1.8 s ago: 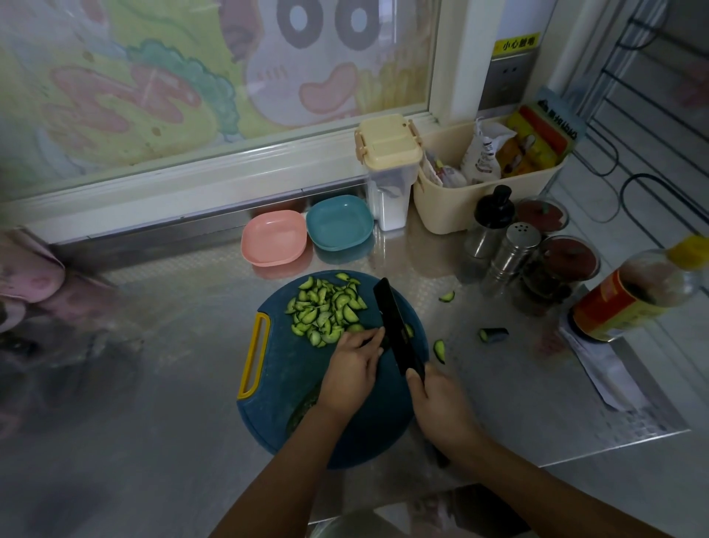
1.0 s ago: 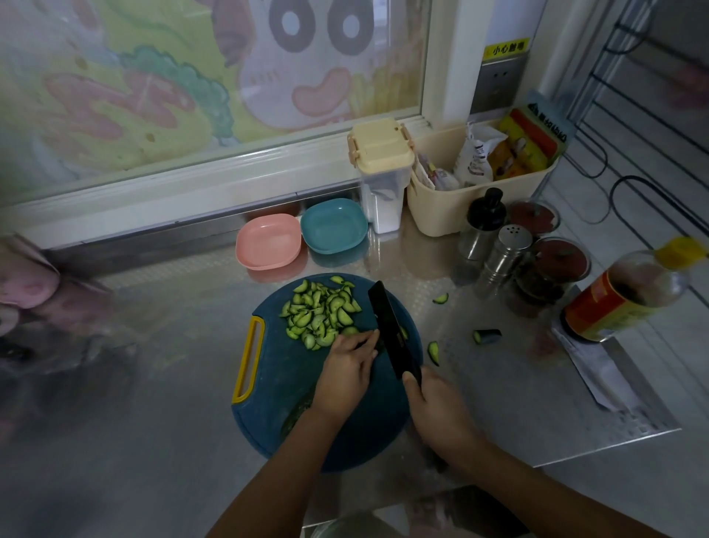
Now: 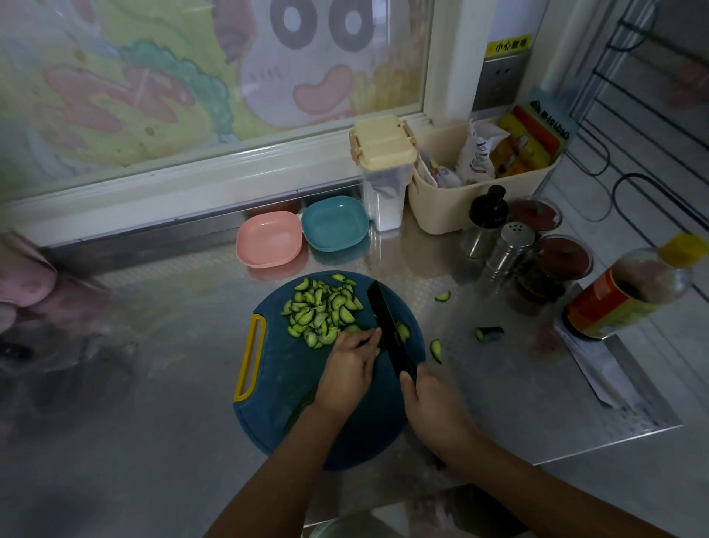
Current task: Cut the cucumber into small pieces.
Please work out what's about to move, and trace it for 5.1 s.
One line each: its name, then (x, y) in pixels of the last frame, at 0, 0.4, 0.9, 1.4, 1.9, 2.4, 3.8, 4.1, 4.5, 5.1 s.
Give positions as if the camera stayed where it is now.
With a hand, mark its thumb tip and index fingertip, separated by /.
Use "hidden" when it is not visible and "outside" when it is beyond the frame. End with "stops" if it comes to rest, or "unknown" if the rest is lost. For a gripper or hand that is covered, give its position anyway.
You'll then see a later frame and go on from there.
long dark green cucumber half: (307, 406) (302, 404) (302, 416) (300, 416) (299, 406) (303, 409) (298, 414) stops
right hand: (403, 367)/(406, 386) (399, 367)/(402, 382) (404, 367)/(407, 387) (403, 371)/(408, 391) (400, 369)/(405, 385) (402, 369)/(405, 391) (397, 370)/(399, 391) (394, 372)/(398, 390) (387, 367)/(390, 381) (393, 371)/(396, 390)

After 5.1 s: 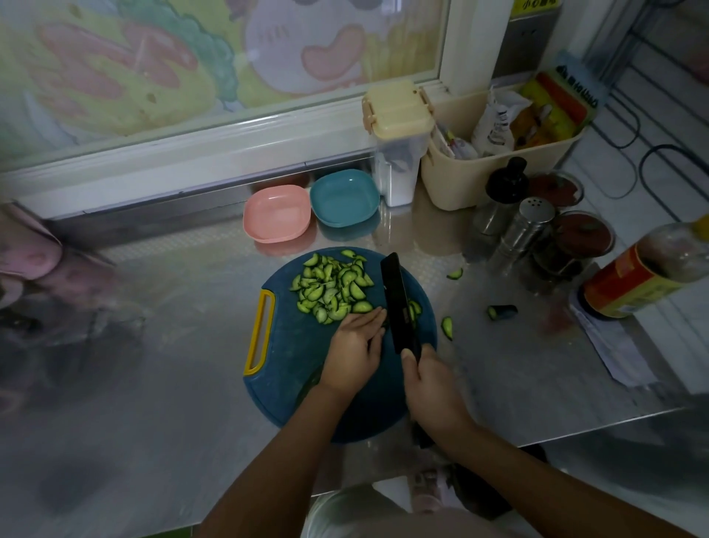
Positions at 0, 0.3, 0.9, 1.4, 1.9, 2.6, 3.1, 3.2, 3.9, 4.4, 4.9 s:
black kitchen knife: (401, 314) (400, 317) (393, 314) (402, 312) (398, 315) (393, 315) (404, 291) (388, 283) (387, 298) (402, 293) (445, 251)
long dark green cucumber half: (314, 382) (314, 383) (310, 374) (313, 378) (312, 381) (309, 377) (358, 369) stops
left hand: (379, 329)/(383, 311) (377, 333)/(384, 313) (381, 327)/(385, 312) (381, 331)/(384, 315) (381, 328)/(384, 315) (379, 326)/(383, 315) (371, 326)/(349, 279) (376, 322)/(347, 263) (361, 334)/(352, 276) (344, 319)/(322, 279) (405, 319)/(400, 291)
right hand: (405, 347)/(408, 366) (404, 347)/(407, 365) (397, 344)/(400, 358) (407, 344)/(408, 363) (402, 346)/(406, 363) (398, 346)/(399, 360) (405, 308)/(416, 309) (403, 304)/(417, 297) (401, 299)/(407, 289) (429, 298)/(441, 288) (466, 280)/(489, 290)

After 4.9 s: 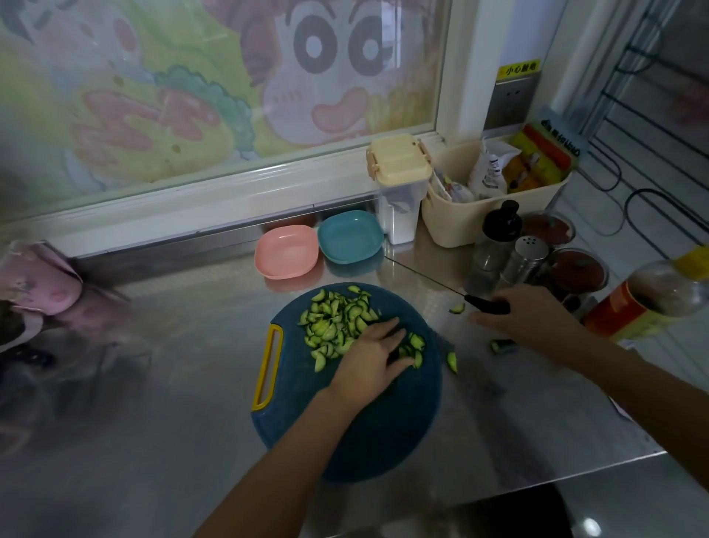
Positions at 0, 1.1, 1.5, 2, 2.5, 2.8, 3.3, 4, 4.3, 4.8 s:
black kitchen knife: (445, 287) (430, 329) (433, 349) (425, 340) (430, 338) (429, 339) (420, 340) (426, 337) (426, 339) (418, 341)
long dark green cucumber half: (366, 400) (366, 400) (393, 386) (416, 351) (423, 349) (423, 351) (411, 345) stops
left hand: (409, 354)/(403, 326) (372, 364)/(369, 361) (389, 388)/(389, 361) (409, 364)/(412, 335) (407, 364)/(409, 337) stops
right hand: (466, 314)/(489, 324) (450, 357)/(456, 362) (448, 375)/(452, 382) (438, 363)/(446, 347) (446, 358)/(449, 355) (446, 359)/(449, 359) (436, 361)/(443, 350) (442, 359)/(447, 347) (441, 362)/(441, 371) (433, 363)/(436, 366)

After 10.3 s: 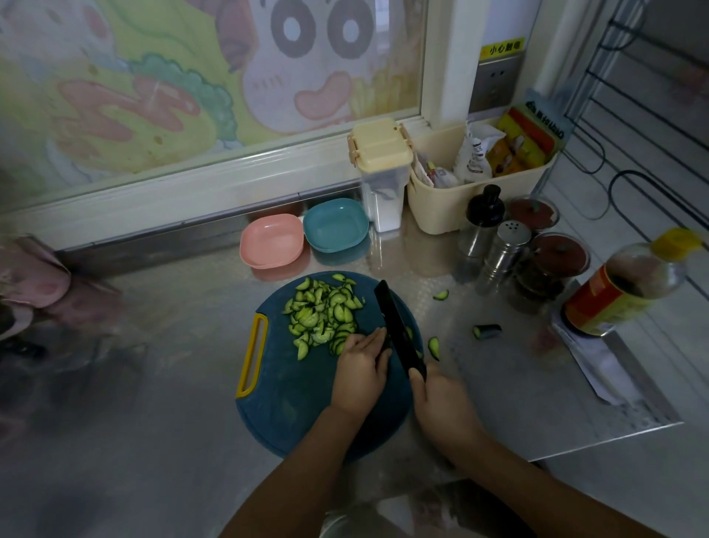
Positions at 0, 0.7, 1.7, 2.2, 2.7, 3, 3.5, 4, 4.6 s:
black kitchen knife: (400, 337) (407, 340) (400, 346) (396, 346) (399, 348) stops
right hand: (415, 359)/(414, 362) (420, 366)/(422, 380) (416, 371)/(417, 383) (407, 373)/(413, 378) (415, 370)/(417, 375) (415, 371)/(416, 377) (417, 378)/(418, 390) (414, 378)/(417, 396) (411, 378)/(412, 391)

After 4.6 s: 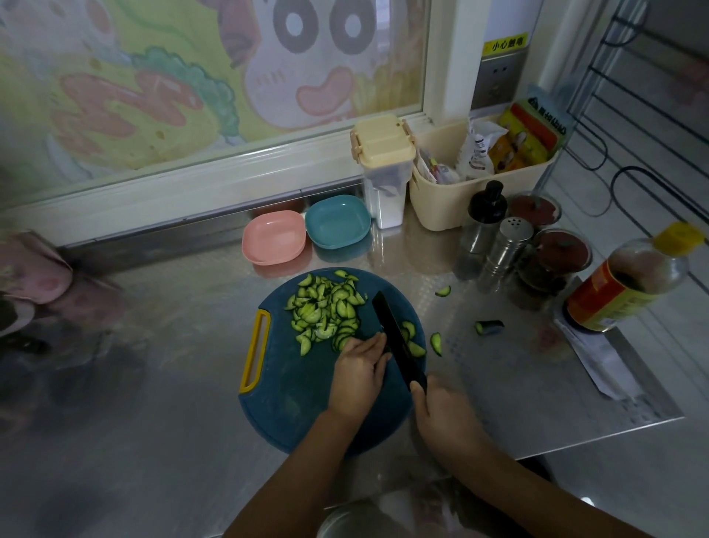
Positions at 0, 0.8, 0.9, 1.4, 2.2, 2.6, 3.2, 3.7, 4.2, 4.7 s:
right hand: (415, 373)/(415, 387) (419, 371)/(418, 380) (417, 371)/(416, 380) (417, 372)/(415, 382) (404, 372)/(408, 389) (412, 372)/(412, 383) (412, 375)/(413, 382) (402, 380)/(410, 402) (415, 379)/(416, 380) (413, 381)/(414, 385)

